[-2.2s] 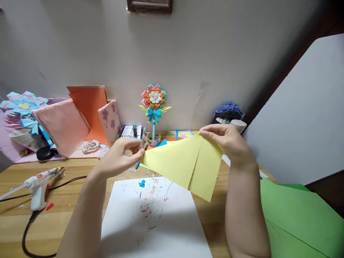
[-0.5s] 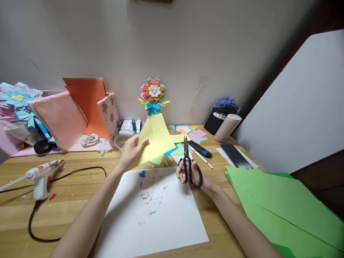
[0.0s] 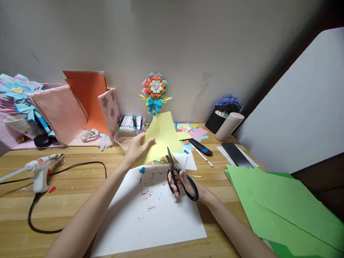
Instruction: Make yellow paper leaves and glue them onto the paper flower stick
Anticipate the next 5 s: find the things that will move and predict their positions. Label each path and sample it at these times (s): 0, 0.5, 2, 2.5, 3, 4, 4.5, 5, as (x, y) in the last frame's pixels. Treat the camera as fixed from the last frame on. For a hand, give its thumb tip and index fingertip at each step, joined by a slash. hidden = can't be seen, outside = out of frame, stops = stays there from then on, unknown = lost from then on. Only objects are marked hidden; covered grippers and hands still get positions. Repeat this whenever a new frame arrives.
yellow paper sheet: (162, 138) (163, 139) (165, 147) (166, 150) (166, 152) (167, 159) (168, 159) (163, 174)
left hand: (155, 139)/(154, 137) (156, 140)/(155, 138) (162, 146)/(160, 146) (165, 149)/(164, 150) (166, 151)/(164, 152) (169, 155)/(167, 157) (169, 156)/(167, 158) (168, 150)/(159, 159)
right hand: (181, 171)/(170, 183) (180, 172)/(172, 183) (172, 173)/(172, 182) (173, 172)/(172, 180) (174, 172)/(172, 181) (183, 168)/(174, 182) (179, 169)/(176, 182) (181, 172)/(173, 195)

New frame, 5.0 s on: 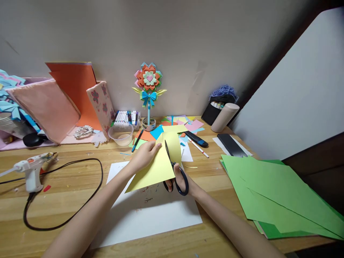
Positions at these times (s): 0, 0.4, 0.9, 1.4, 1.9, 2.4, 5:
yellow paper sheet: (159, 167) (158, 167) (159, 169) (158, 175) (158, 175) (160, 178) (138, 172)
black scissors: (174, 169) (173, 168) (175, 166) (174, 167) (173, 167) (175, 164) (191, 155)
left hand: (163, 144)/(154, 153) (163, 143)/(156, 153) (166, 145)/(159, 154) (163, 142)/(161, 152) (165, 143)/(163, 153) (167, 145)/(164, 155) unknown
right hand: (177, 164)/(170, 186) (171, 165)/(171, 183) (172, 165)/(167, 176) unknown

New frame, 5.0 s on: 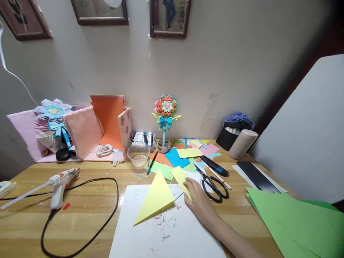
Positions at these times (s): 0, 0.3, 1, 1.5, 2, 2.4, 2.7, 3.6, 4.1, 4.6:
yellow paper sheet: (156, 197) (156, 197) (158, 187) (157, 177) (166, 180) (166, 179) (169, 179) (170, 180) stops
yellow paper offcut strip: (181, 179) (183, 169) (193, 162) (201, 162) stops
right hand: (188, 193)/(183, 185) (188, 181)/(185, 177) (203, 164)/(200, 164) (180, 180)/(177, 171) (176, 185)/(177, 192) (178, 185)/(174, 189) (178, 190)/(177, 192) (184, 180)/(179, 188) (182, 182)/(177, 188) (181, 181)/(177, 181)

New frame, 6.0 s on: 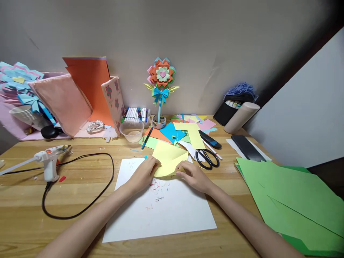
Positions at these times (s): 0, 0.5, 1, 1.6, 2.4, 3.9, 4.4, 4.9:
left hand: (157, 165)/(161, 166) (156, 172)/(154, 174) (156, 170)/(151, 171) (156, 170)/(151, 171) (148, 172)/(147, 169) (146, 172)/(147, 168) (147, 173)/(147, 168) (162, 174)/(168, 154)
right hand: (178, 172)/(180, 176) (174, 162)/(182, 166) (175, 163)/(179, 166) (175, 161)/(177, 166) (168, 171)/(159, 165) (155, 188)/(149, 173) (172, 184)/(167, 172) (190, 173)/(183, 165)

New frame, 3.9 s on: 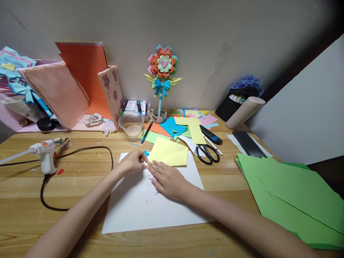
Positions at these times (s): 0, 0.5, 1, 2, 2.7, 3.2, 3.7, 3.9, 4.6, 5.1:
yellow paper sheet: (169, 153) (168, 153) (173, 152) (159, 152) stops
left hand: (145, 166)/(146, 162) (147, 167)/(147, 162) (161, 168)/(168, 148) (156, 167)/(151, 175) (154, 160)/(150, 165) (154, 161)/(152, 163) (156, 170)/(168, 164) (153, 172)/(168, 164) (149, 177)/(159, 167) (145, 181)/(154, 171)
right hand: (154, 182)/(148, 167) (171, 178)/(166, 166) (190, 167)/(183, 159) (176, 162)/(175, 163) (171, 156)/(177, 158) (171, 156)/(177, 157) (180, 154)/(184, 157) (182, 155)/(182, 157) (185, 159)/(184, 165) (182, 159)/(181, 157)

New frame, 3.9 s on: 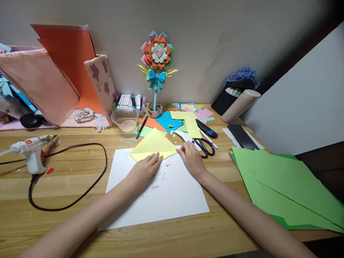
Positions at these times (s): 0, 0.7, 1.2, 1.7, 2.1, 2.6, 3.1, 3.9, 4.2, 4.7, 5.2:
yellow paper sheet: (154, 145) (155, 146) (153, 147) (149, 144) (149, 145) (153, 144) (154, 146) (150, 146) (152, 147) (157, 147) (162, 146)
left hand: (149, 168)/(164, 159) (145, 172)/(155, 162) (141, 177)/(149, 167) (169, 152)/(166, 152) (167, 151)/(165, 152) (163, 155)/(161, 149) (146, 163)/(145, 156) (143, 167)/(145, 155) (143, 166)/(145, 154) (143, 166)/(147, 152) (141, 156)/(149, 160)
right hand: (178, 150)/(178, 152) (181, 154)/(180, 159) (178, 153)/(177, 152) (175, 151)/(176, 154) (173, 153)/(176, 152) (177, 151)/(183, 154) (176, 153)/(176, 150) (158, 162)/(161, 163) (169, 158)/(173, 157) (175, 143)/(178, 145) (172, 145)/(171, 145)

